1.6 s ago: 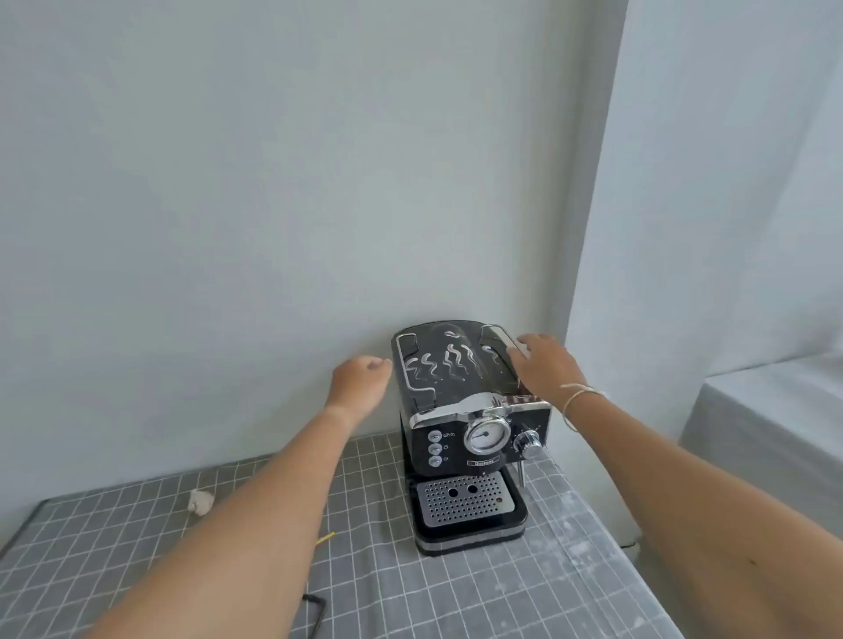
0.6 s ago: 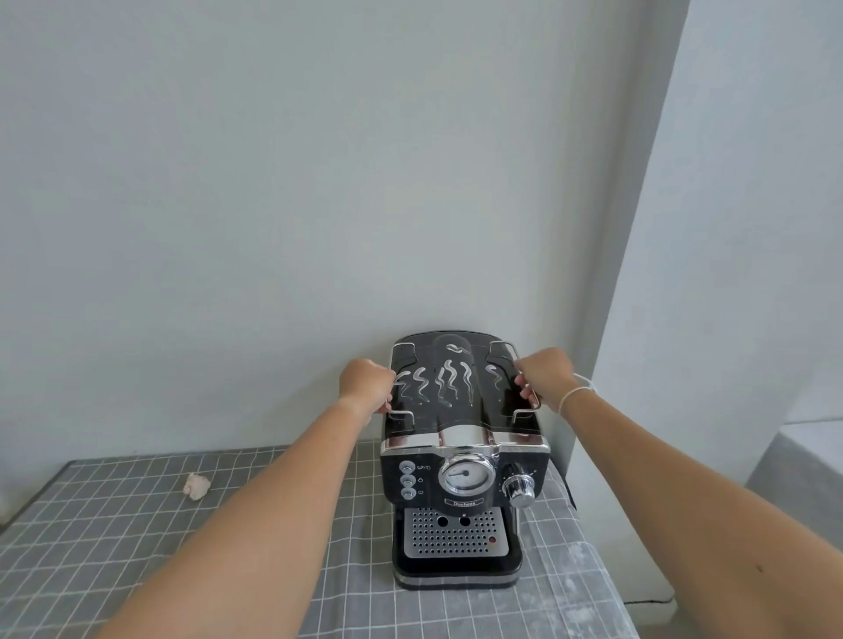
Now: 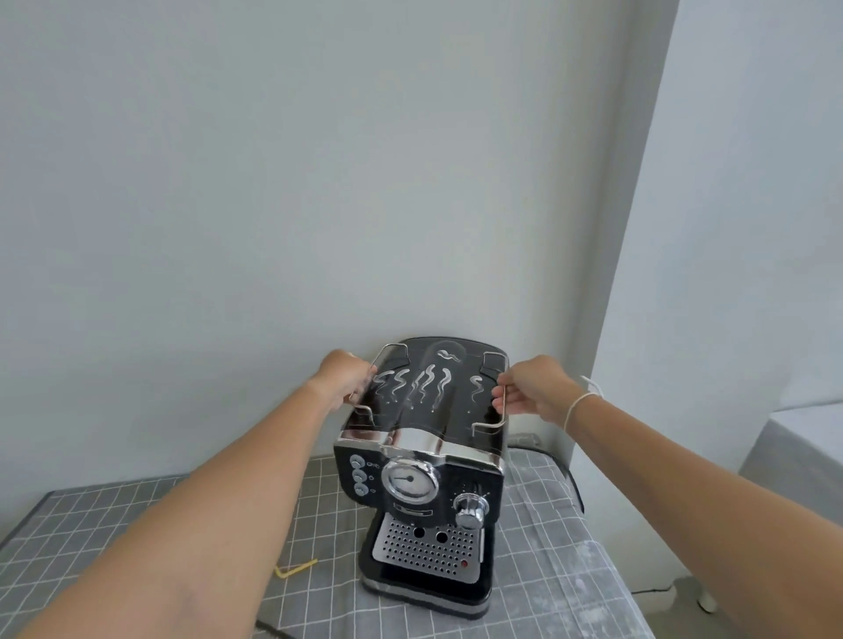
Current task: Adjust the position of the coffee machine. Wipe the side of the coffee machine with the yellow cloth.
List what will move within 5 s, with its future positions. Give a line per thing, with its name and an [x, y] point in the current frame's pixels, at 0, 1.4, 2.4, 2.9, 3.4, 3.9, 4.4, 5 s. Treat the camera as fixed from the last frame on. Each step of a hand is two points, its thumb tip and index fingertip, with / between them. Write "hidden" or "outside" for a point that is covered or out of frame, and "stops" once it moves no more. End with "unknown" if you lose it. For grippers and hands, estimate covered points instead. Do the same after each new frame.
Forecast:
black espresso machine: [427, 461] [388, 457] stops
yellow cloth: hidden hidden outside outside outside [2, 609] [438, 524] [513, 573]
left hand: [360, 378]/[375, 377] [290, 368]/[303, 366] outside outside outside outside [396, 463]/[402, 459] [469, 553]/[464, 550]
right hand: [507, 384]/[497, 387] [449, 398]/[445, 414] outside outside outside [109, 553]/[108, 554] [510, 470]/[507, 460] [560, 522]/[554, 515]

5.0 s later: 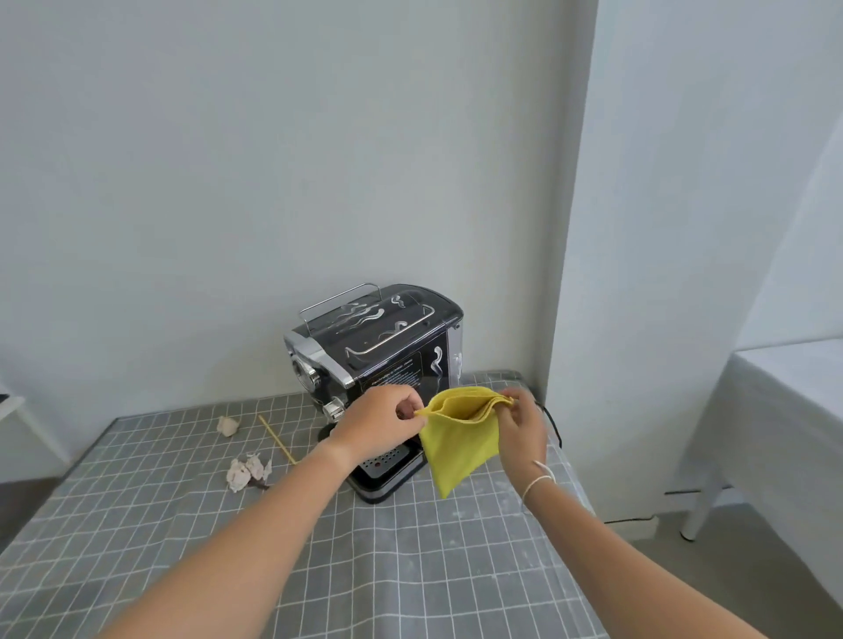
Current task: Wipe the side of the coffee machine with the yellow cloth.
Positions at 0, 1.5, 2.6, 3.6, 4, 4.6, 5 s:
yellow cloth: [461, 435] [442, 374] [454, 384] [443, 352] [416, 382] [454, 353] [457, 380]
left hand: [426, 417]/[423, 417] [419, 339]/[421, 312] [424, 338]/[425, 308] stops
right hand: [501, 403]/[495, 397] [426, 366]/[451, 344] [446, 367]/[464, 363] [426, 353]/[445, 333] [394, 387]/[415, 362] [448, 347]/[463, 331] [454, 369]/[465, 356]

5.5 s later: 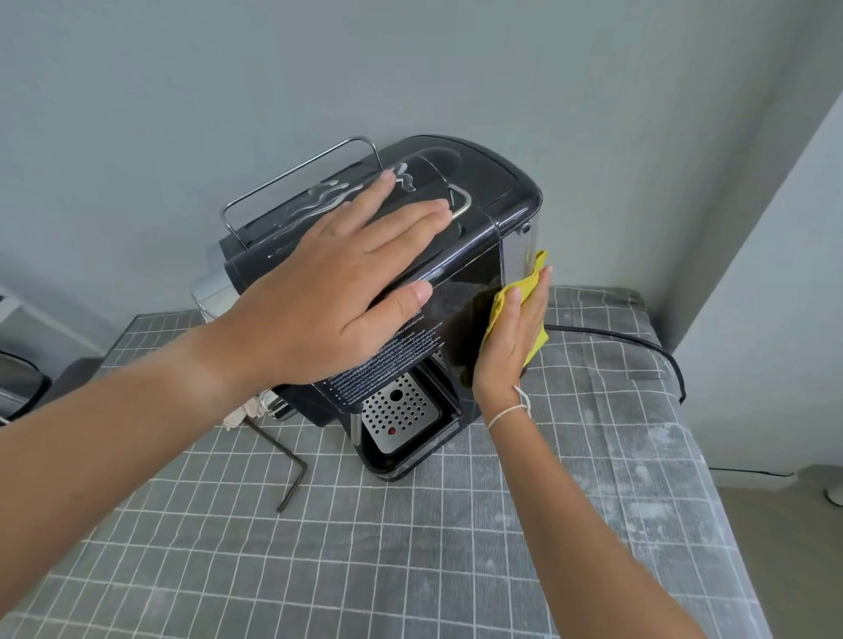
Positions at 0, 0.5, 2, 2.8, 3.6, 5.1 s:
yellow cloth: [520, 312] [527, 358] [527, 380] [531, 378] [529, 360] [528, 328]
right hand: [520, 293]/[547, 266] [523, 348]/[532, 326] [530, 360]/[521, 355] [524, 371]/[535, 350] [521, 343]/[532, 326] [528, 313]/[546, 287]

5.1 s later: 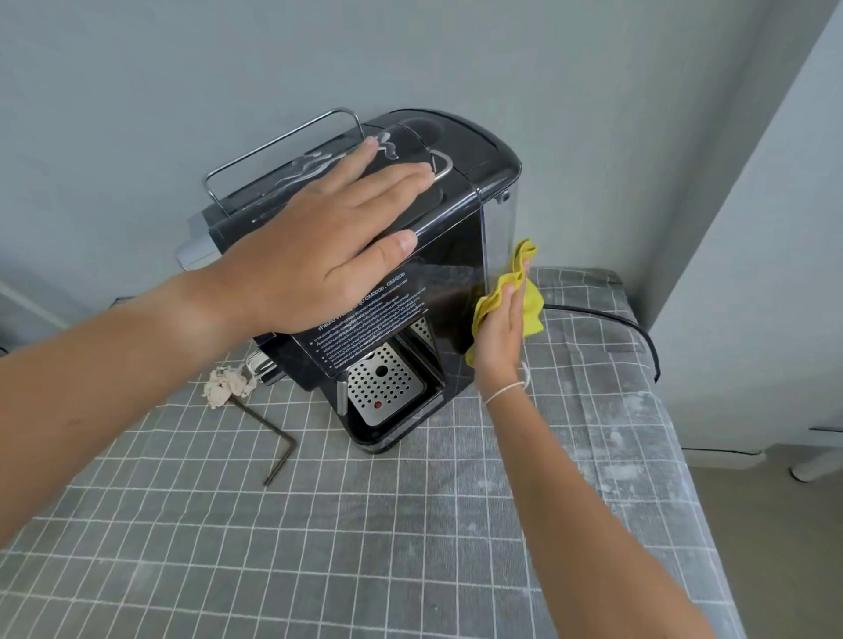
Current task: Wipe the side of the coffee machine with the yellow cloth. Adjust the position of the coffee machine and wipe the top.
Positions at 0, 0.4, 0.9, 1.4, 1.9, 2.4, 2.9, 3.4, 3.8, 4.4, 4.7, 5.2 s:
yellow cloth: [510, 303] [483, 382] [484, 388] [501, 362] [481, 389] [469, 270] [476, 257] [508, 271] [502, 392] [465, 523] stops
left hand: [411, 228]/[435, 162] [411, 227]/[435, 162] [413, 229]/[434, 162] [408, 230]/[429, 164] [410, 226]/[433, 165] [403, 216]/[430, 160] [408, 215]/[431, 160] [404, 215]/[432, 161] [405, 216]/[432, 163] [406, 213]/[428, 165] [406, 219]/[424, 170] [303, 140]/[340, 139]
right hand: [510, 288]/[527, 263] [486, 366]/[498, 346] [506, 359]/[489, 368] [510, 335]/[516, 332] [477, 362]/[500, 351] [422, 285]/[459, 241] [438, 258]/[478, 219] [505, 265]/[523, 244] [522, 359]/[499, 373] [419, 602]/[410, 581] [406, 624]/[406, 592] [374, 286]/[354, 285]

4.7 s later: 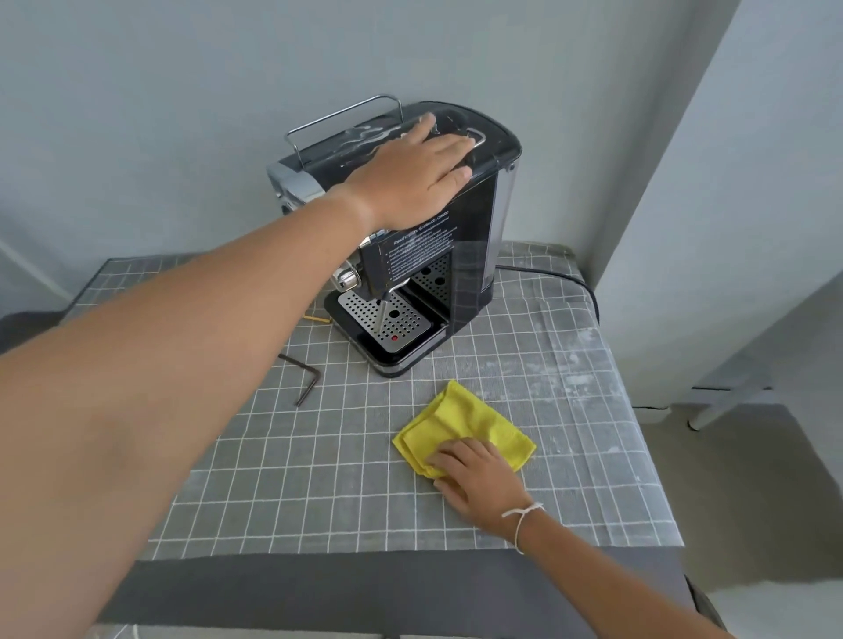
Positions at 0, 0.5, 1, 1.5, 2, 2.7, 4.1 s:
black espresso machine: [403, 233] [403, 233] [396, 238] [403, 239] [449, 213] [472, 236] [478, 242]
left hand: [465, 167]/[470, 139] [397, 109]/[410, 112] [304, 104]/[304, 120] [331, 119]/[341, 128] [357, 131]/[369, 123] [386, 157]/[402, 151] [373, 294]/[378, 295]
right hand: [432, 483]/[428, 466] [454, 202]/[443, 201] [448, 156]/[446, 165] [472, 154]/[460, 151] [531, 93]/[523, 93] [551, 121]/[546, 125] [577, 303]/[571, 309]

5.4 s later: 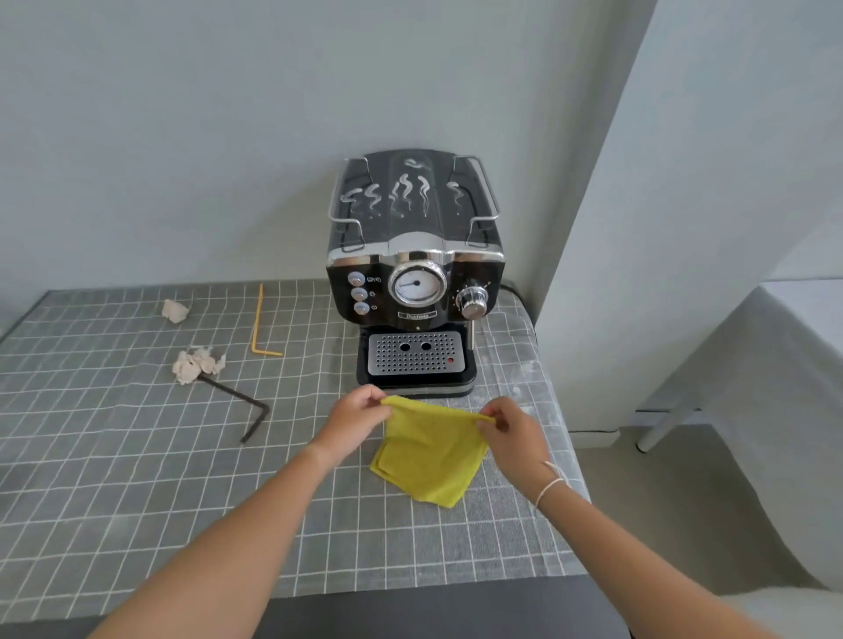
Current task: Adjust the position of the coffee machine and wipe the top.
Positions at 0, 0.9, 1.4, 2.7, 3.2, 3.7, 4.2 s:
yellow cloth: [429, 448] [431, 254] [422, 217] [425, 214] [430, 212] [428, 200] [428, 204]
left hand: [392, 409]/[394, 406] [352, 220]/[364, 195] [351, 146]/[359, 133] [361, 126]/[385, 156] [357, 128]/[382, 156] [358, 134]/[370, 161] [355, 135]/[370, 159]
right hand: [481, 420]/[480, 419] [505, 184]/[497, 172] [478, 125]/[465, 120] [396, 169]/[389, 148] [388, 162]/[405, 149] [420, 154]/[418, 147] [391, 164]/[426, 155]

